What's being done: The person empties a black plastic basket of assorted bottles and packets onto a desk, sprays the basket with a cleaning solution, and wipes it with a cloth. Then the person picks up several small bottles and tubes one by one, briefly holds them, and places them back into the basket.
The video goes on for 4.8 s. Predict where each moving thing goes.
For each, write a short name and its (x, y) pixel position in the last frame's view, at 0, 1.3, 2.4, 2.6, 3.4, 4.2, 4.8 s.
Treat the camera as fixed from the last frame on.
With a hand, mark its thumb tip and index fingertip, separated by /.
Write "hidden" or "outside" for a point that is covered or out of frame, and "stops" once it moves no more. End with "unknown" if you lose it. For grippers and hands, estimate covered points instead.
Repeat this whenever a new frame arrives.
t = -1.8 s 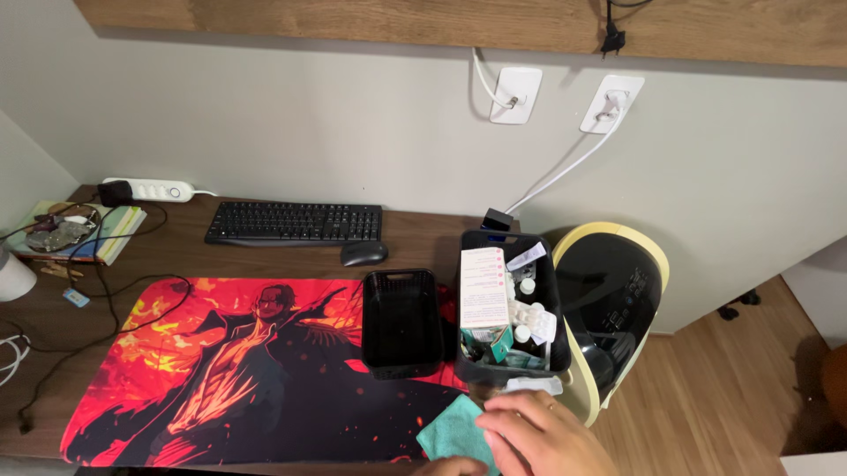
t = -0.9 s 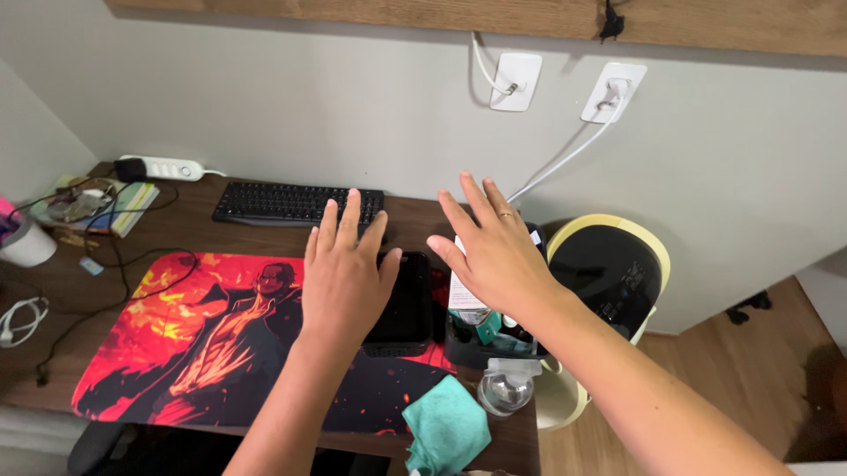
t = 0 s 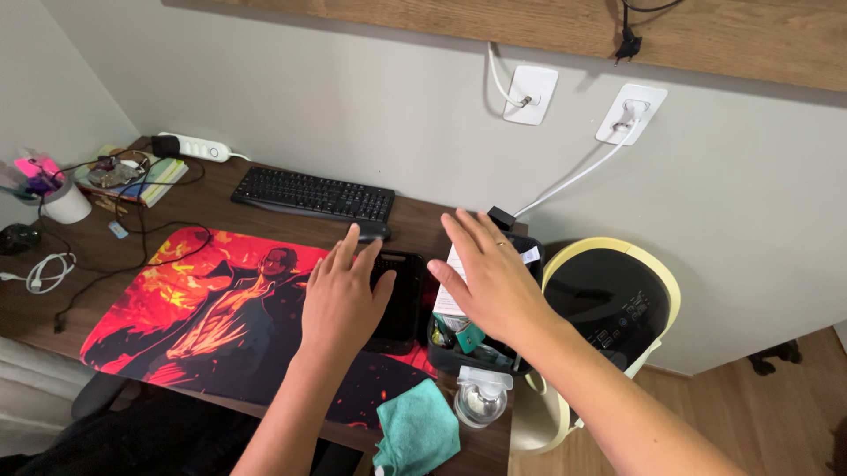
large black plastic basket: (483, 317) (483, 317) (483, 317) (483, 317) (448, 303) (430, 271) (420, 282)
small black plastic basket: (400, 301) (400, 301) (363, 297) (354, 306) (231, 309) stops
bunch of assorted medicine bottles, tubes and packets: (474, 324) (474, 324) (474, 324) (474, 324) (435, 295) (375, 287) (372, 295)
left hand: (389, 274)/(373, 240) (444, 286)/(432, 261) (323, 291)/(319, 272) (313, 294)/(308, 287) (282, 284)/(267, 269) (388, 281)/(364, 277) (364, 287)/(350, 285)
right hand: (435, 267)/(452, 216) (452, 288)/(472, 259) (506, 401)/(536, 366) (523, 389)/(544, 363) (499, 316)/(505, 310) (423, 313)/(414, 272) (435, 297)/(460, 270)

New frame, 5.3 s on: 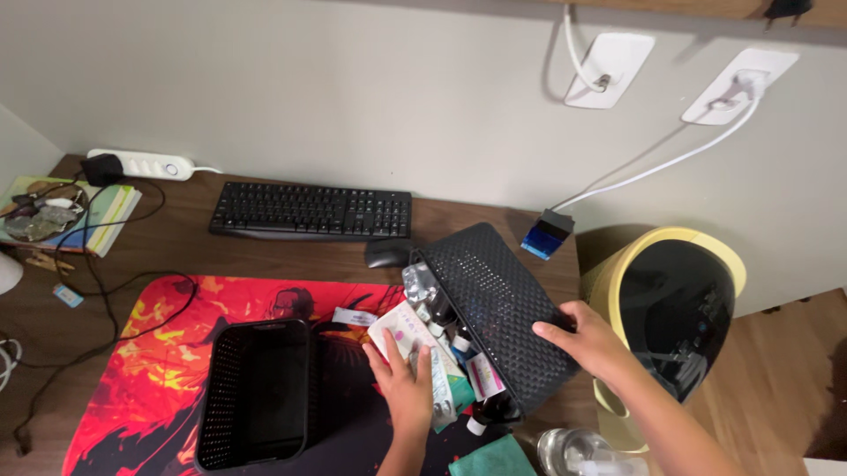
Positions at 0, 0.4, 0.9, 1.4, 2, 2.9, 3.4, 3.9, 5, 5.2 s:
large black plastic basket: (498, 315) (501, 316) (475, 323) (469, 324) (466, 325) (506, 293) (428, 236) (268, 182) (156, 284) (167, 280)
bunch of assorted medicine bottles, tubes and packets: (439, 350) (418, 343) stops
silver blister pack: hidden hidden hidden hidden hidden hidden (470, 387) (470, 387) (485, 375) (537, 311)
left hand: (426, 349)/(386, 330) (484, 350)/(495, 348) (443, 351)/(461, 344) (426, 354)/(447, 347) (418, 360)/(436, 352) (427, 325)/(454, 320) (363, 280)/(374, 274) (283, 279)/(252, 272) (205, 336)/(182, 309) (311, 346)/(298, 320)
right hand: (538, 327)/(557, 315) (544, 326)/(550, 306) (524, 334)/(524, 313) (510, 344)/(516, 313) (506, 357)/(508, 318) (596, 321)/(576, 310) (622, 342)/(599, 327) (624, 398)/(602, 370) (520, 369)/(511, 361) (568, 335)/(572, 330)

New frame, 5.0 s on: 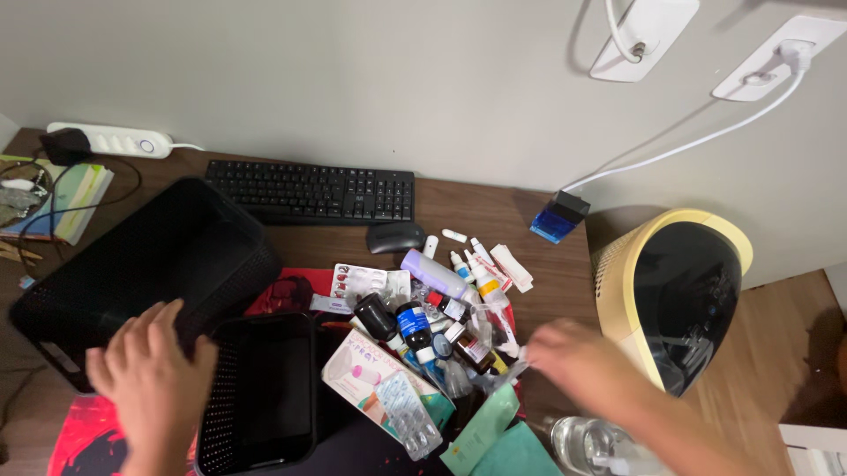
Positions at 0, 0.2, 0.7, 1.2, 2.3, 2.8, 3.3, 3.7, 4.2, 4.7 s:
large black plastic basket: (146, 278) (157, 274) (157, 274) (157, 274) (143, 262) (374, 196) (579, 246) (539, 200) (494, 220) (481, 226)
clear spray bottle: (589, 447) (589, 447) (589, 447) (586, 443) (730, 469) outside outside outside outside (740, 405)
silver blister pack: (507, 373) (560, 304) (559, 297) stops
green sachet: (480, 430) (480, 430) (486, 402) (527, 394) (570, 424) stops
left hand: (205, 337)/(178, 308) (323, 346)/(308, 319) (453, 436)/(473, 390) (496, 431)/(505, 399) (89, 331)/(99, 364) (288, 279)/(275, 298) (499, 279)/(485, 298) (452, 239)/(442, 262) (409, 256)/(399, 281) (391, 272)/(387, 277)
right hand: (547, 368)/(537, 359) (596, 331)/(600, 325) (573, 358)/(564, 341) (582, 461)/(584, 424) (670, 448)/(661, 421) (823, 447)/(753, 371) (739, 385)/(697, 337) (743, 305)/(703, 292) (747, 344)/(704, 308) (680, 365)/(667, 348)

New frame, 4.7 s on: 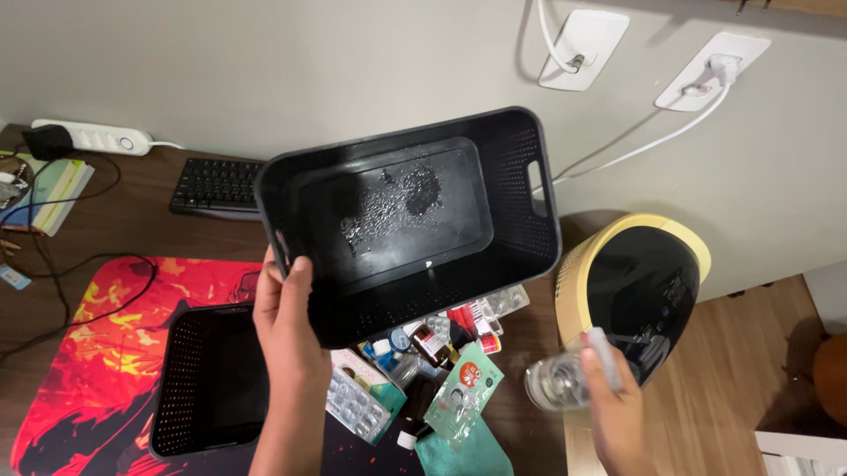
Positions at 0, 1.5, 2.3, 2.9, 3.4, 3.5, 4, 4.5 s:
large black plastic basket: (410, 225) (416, 210) (411, 217) (446, 233) (460, 228) (465, 228) (451, 226) (486, 229)
clear spray bottle: (572, 376) (504, 424) stops
teal cleaning cloth: (466, 452) (518, 435) (518, 367) (363, 193) (482, 149) (487, 143) (436, 208) (386, 272)
left hand: (304, 263)/(300, 267) (312, 260)/(276, 216) (313, 271)/(278, 226) (352, 294)/(345, 317) (342, 296)/(355, 284) (346, 299)/(358, 286) (331, 293)/(339, 297) (320, 288)/(318, 240)
right hand: (591, 355)/(585, 340) (521, 439)/(514, 405) (543, 380)/(528, 343) (366, 245)/(362, 197) (486, 147)/(493, 148) (480, 146)/(487, 128) (336, 240)/(321, 220) (386, 295)/(383, 274)

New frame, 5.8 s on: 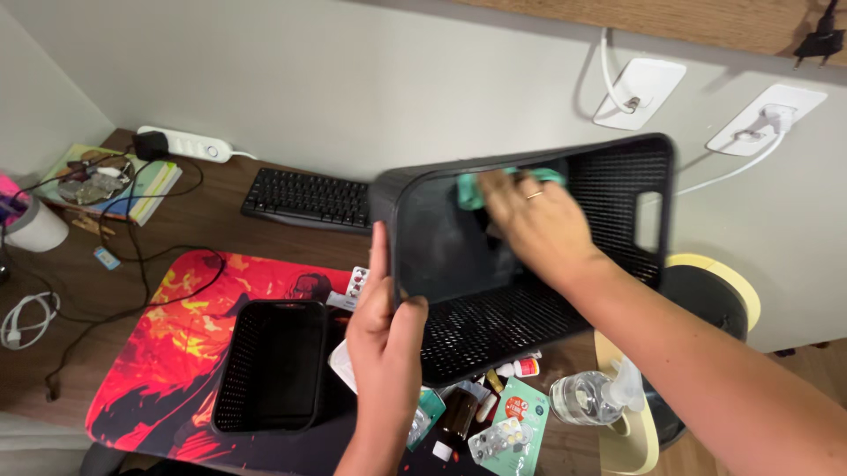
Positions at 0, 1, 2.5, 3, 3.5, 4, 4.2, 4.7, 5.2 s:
large black plastic basket: (521, 254) (494, 243) (531, 238) (515, 243) (505, 242) (539, 232) (524, 228) (555, 233) (543, 223)
teal cleaning cloth: (496, 188) (472, 236) (559, 209) (546, 199) (513, 244) (413, 230) (536, 226) (463, 179) (493, 175)
left hand: (415, 301)/(409, 308) (412, 299)/(388, 326) (399, 290)/(396, 256) (392, 299)/(390, 261) (393, 292)/(384, 242) (421, 280)/(406, 222) (415, 280)/(398, 223) (427, 278)/(410, 218) (421, 285)/(397, 214)
right hand: (503, 219)/(497, 171) (477, 244)/(505, 231) (570, 220)/(557, 203) (534, 207)/(538, 187) (548, 263)/(524, 250) (437, 271)/(424, 238) (527, 225)/(520, 215) (482, 232)/(469, 211) (500, 202)/(492, 204)

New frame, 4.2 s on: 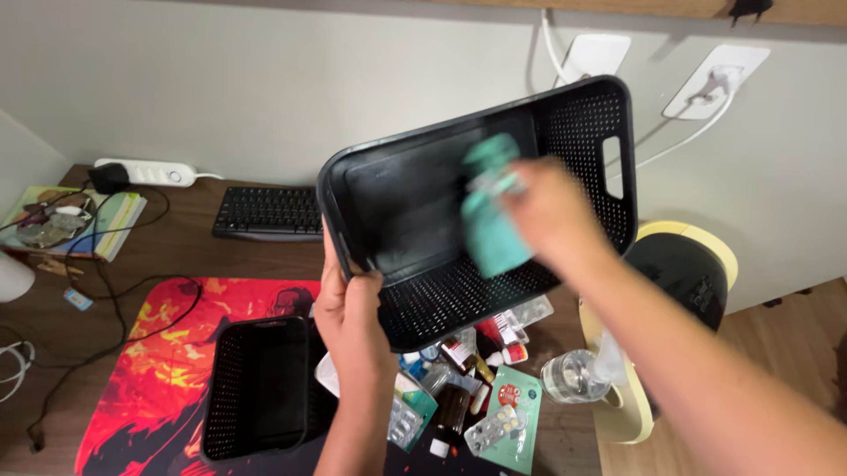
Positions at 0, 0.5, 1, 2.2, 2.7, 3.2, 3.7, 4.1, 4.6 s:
large black plastic basket: (476, 212) (506, 212) (491, 204) (464, 214) (467, 213) (407, 191) (461, 204) (484, 199) (451, 215)
teal cleaning cloth: (494, 209) (417, 172) (446, 164) (492, 192) (504, 255) (521, 347) (533, 251) (494, 225) (447, 293)
left hand: (375, 277)/(353, 223) (387, 273)/(364, 216) (379, 281)/(348, 214) (360, 284)/(350, 307) (371, 281)/(366, 296) (318, 270)/(280, 214) (360, 268)/(370, 261) (381, 271)/(381, 280) (359, 273)/(331, 241)
right hand: (485, 209)/(477, 200) (442, 222)/(427, 203) (456, 190)/(449, 193) (473, 209)/(502, 196) (346, 275)/(349, 237) (529, 325)/(493, 300) (537, 226)/(525, 193) (498, 243)/(499, 223) (484, 299)/(458, 289)

